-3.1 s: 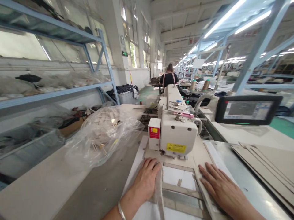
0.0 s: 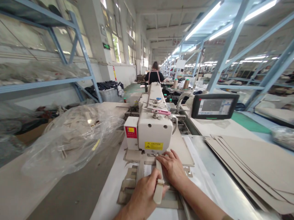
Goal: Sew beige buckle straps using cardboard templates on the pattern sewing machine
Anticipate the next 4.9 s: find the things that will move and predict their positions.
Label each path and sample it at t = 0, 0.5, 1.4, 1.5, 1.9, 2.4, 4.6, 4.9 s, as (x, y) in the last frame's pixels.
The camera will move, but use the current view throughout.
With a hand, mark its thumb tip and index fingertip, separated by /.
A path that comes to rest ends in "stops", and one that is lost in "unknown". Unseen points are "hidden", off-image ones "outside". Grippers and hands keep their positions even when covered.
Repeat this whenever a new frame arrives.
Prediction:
beige panel with handle straps: (177, 150) (176, 148) (175, 149) (175, 149) (175, 150) (172, 154) hidden hidden
beige buckle strap: (159, 181) (161, 181) (156, 186) (156, 187) (157, 190) (153, 187) hidden hidden
beige panel with handle straps: (260, 162) (260, 162) (260, 162) (260, 162) (260, 162) (260, 162) (201, 152) (182, 166)
left hand: (163, 189)/(161, 184) (165, 189)/(162, 186) (158, 199)/(156, 195) (158, 199)/(155, 195) (159, 207)/(157, 202) (156, 199)/(158, 191) (131, 213)/(144, 189) (153, 183)/(165, 176)
right hand: (162, 163)/(156, 159) (162, 163)/(157, 158) (160, 171)/(155, 161) (159, 171)/(154, 161) (160, 174)/(156, 163) (176, 186)/(160, 177) (192, 180)/(180, 167) (161, 218)/(150, 188)

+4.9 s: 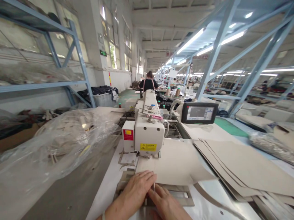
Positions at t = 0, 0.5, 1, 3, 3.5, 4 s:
beige panel with handle straps: (172, 163) (161, 159) (159, 154) (165, 157) stops
left hand: (147, 183)/(159, 177) (132, 176)/(140, 167) (131, 164)/(139, 159) (123, 174)/(126, 161) (122, 169)/(125, 159) (124, 169)/(132, 158)
right hand: (154, 215)/(144, 188) (187, 184)/(179, 169) (177, 164)/(170, 153) (177, 178)/(170, 167) (177, 176)/(172, 166) (172, 171)/(169, 161)

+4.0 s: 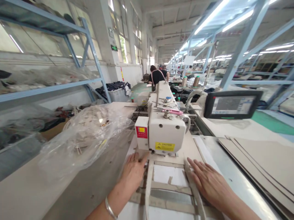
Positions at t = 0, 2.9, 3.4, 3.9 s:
beige panel with handle straps: (180, 154) (187, 153) (183, 151) (183, 151)
beige buckle strap: hidden (166, 192) (170, 193) (174, 190)
left hand: (139, 165)/(146, 154) (146, 211)/(152, 217) unknown
right hand: (192, 173)/(187, 161) (180, 175)/(169, 162) (173, 175)/(161, 162) (173, 166)/(164, 157)

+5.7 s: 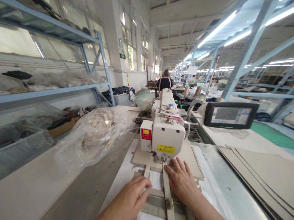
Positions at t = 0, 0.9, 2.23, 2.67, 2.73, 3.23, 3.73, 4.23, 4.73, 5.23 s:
beige panel with handle straps: (181, 159) (187, 154) hidden hidden hidden hidden hidden hidden hidden hidden
beige buckle strap: (169, 200) (167, 161) hidden hidden hidden hidden hidden hidden hidden hidden
beige panel with handle straps: (271, 174) (271, 174) outside outside outside (199, 171) (178, 160) (178, 157) (179, 158) (179, 159)
right hand: (171, 176)/(165, 166) (171, 176)/(176, 179) outside outside (273, 177)/(263, 169) (167, 184)/(162, 177) (211, 182)/(200, 169) (199, 181)/(197, 166) (199, 182)/(193, 168) (195, 181)/(193, 169)

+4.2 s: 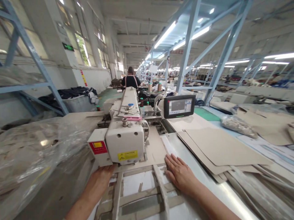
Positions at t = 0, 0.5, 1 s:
left hand: (105, 175)/(116, 167) (101, 179)/(116, 171) (99, 191)/(117, 171)

